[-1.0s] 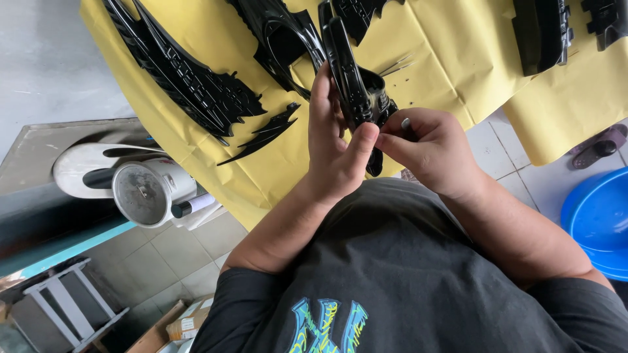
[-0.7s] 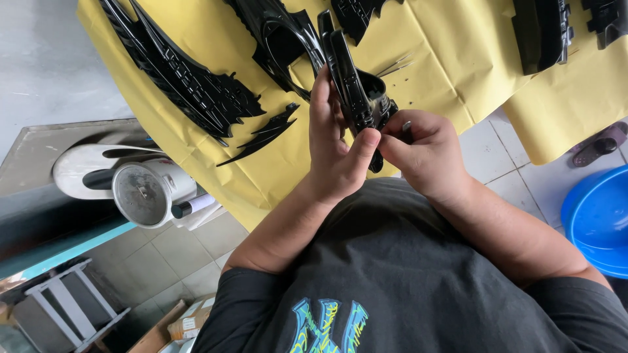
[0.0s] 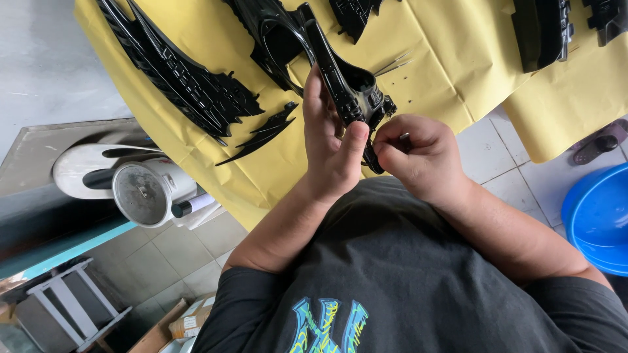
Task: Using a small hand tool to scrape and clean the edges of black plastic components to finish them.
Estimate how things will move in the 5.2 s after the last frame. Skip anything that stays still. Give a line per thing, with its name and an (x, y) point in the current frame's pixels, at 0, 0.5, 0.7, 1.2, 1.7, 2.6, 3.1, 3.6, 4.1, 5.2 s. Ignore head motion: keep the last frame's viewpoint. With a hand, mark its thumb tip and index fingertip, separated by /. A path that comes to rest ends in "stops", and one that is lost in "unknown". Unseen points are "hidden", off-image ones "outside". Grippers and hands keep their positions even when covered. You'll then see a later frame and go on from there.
long glossy black forked plastic part: (353, 98) (346, 99) (335, 101) (319, 115) (331, 118) (352, 101) (352, 100) (348, 100) (332, 108) (337, 120)
silver metal tweezers: (403, 139) (404, 152) (443, 123) (410, 102) (432, 105) (404, 129) (406, 129) (404, 141) (413, 100) (457, 115)
left hand: (360, 128)/(322, 63) (330, 101)/(328, 62) (303, 80)/(335, 69) (281, 86)/(331, 75) (300, 97)/(340, 87) (365, 127)/(323, 70) (367, 127)/(324, 66) (357, 117)/(324, 66) (297, 84)/(334, 70) (303, 93)/(353, 84)
right hand: (384, 146)/(380, 150) (382, 146)/(383, 153) (417, 120)/(413, 119) (405, 105)/(406, 101) (415, 107)/(408, 111) (380, 133)/(384, 143) (383, 138)/(385, 142) (384, 145)/(381, 150) (407, 101)/(405, 102) (489, 72)/(453, 90)

